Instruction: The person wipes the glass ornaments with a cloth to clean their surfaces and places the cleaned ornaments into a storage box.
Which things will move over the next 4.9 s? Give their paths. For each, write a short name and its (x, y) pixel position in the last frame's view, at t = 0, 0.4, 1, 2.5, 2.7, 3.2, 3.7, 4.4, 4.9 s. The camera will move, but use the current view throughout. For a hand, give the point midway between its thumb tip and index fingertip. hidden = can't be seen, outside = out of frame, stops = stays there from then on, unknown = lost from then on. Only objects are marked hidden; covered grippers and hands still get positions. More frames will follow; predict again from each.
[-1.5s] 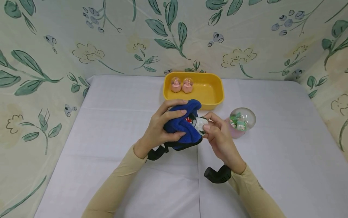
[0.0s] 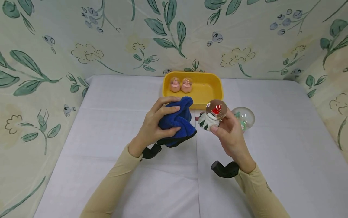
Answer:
blue cleaning cloth: (177, 122) (178, 124) (180, 125) (185, 127) (184, 129) (180, 127) stops
small Santa snow globe with white base: (213, 115) (213, 119) (203, 119) (201, 126) (198, 126) (194, 124) (197, 124) (193, 119) (195, 121)
left hand: (182, 118) (184, 120) (186, 120) (194, 130) (192, 128) (187, 121) (191, 126) (185, 120) (187, 123)
right hand: (213, 113) (213, 116) (207, 120) (204, 125) (202, 124) (201, 125) (203, 124) (202, 120) (202, 123)

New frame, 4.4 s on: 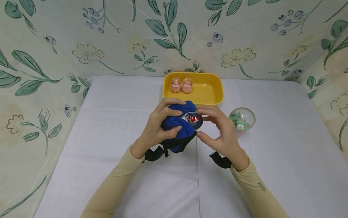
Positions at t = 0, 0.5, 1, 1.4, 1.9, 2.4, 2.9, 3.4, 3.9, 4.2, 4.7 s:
left hand: (185, 121) (187, 124) (186, 123) (185, 123) (189, 127) (183, 121) (189, 126) (184, 120) (186, 123) (190, 126) (184, 118)

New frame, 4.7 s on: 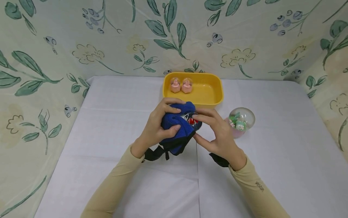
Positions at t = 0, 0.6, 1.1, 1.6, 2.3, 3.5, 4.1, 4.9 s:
blue cleaning cloth: (178, 128) (181, 128) (182, 128) (178, 128) (183, 130) (179, 125) (176, 121) (174, 123)
small Santa snow globe with white base: (191, 121) (195, 124) (195, 122) (192, 120) (197, 124) (196, 120) (212, 112) (217, 98)
left hand: (183, 118) (188, 125) (187, 124) (183, 118) (189, 126) (184, 120) (182, 117) (181, 117)
right hand: (198, 126) (200, 125) (200, 120) (198, 124) (203, 125) (201, 120) (219, 108) (224, 90)

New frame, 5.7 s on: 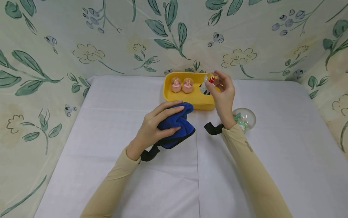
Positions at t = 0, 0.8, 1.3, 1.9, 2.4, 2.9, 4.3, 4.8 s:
small Santa snow globe with white base: (209, 84) (204, 82) (201, 84) (200, 85) stops
right hand: (215, 76) (207, 75) (205, 77) (203, 79) (202, 81) (203, 81) (231, 69) (253, 87)

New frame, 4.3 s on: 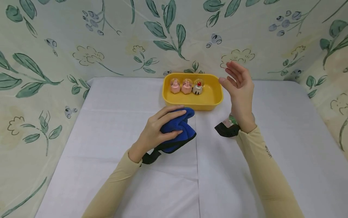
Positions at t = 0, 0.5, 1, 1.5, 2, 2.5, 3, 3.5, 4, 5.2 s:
blue cleaning cloth: (177, 130) (176, 130) (176, 130) (176, 130) (176, 129) (176, 129) (175, 129) (175, 129) (175, 126) (184, 123)
large snow globe with pink base: (234, 122) (234, 122) (234, 122) (234, 122) (237, 122) (239, 123) (238, 123) (243, 117) (230, 120) (205, 130)
left hand: (185, 123) (184, 122) (184, 122) (184, 122) (183, 121) (184, 121) (183, 121) (183, 121) (182, 119) (196, 119)
right hand: (229, 69) (251, 87) (260, 108) (251, 125) (241, 127) (240, 126) (240, 127) (243, 121) (236, 124) (213, 129)

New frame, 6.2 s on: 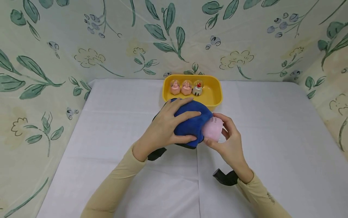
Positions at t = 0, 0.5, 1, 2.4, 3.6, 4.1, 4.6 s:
blue cleaning cloth: (188, 122) (191, 124) (188, 122) (183, 123) (181, 122) stops
large snow globe with pink base: (206, 127) (205, 127) (200, 126) (196, 127) (194, 124) stops
left hand: (200, 128) (199, 131) (195, 126) (191, 126) (190, 124) stops
right hand: (213, 126) (213, 126) (210, 127) (208, 131) (206, 127) (205, 124) (205, 129)

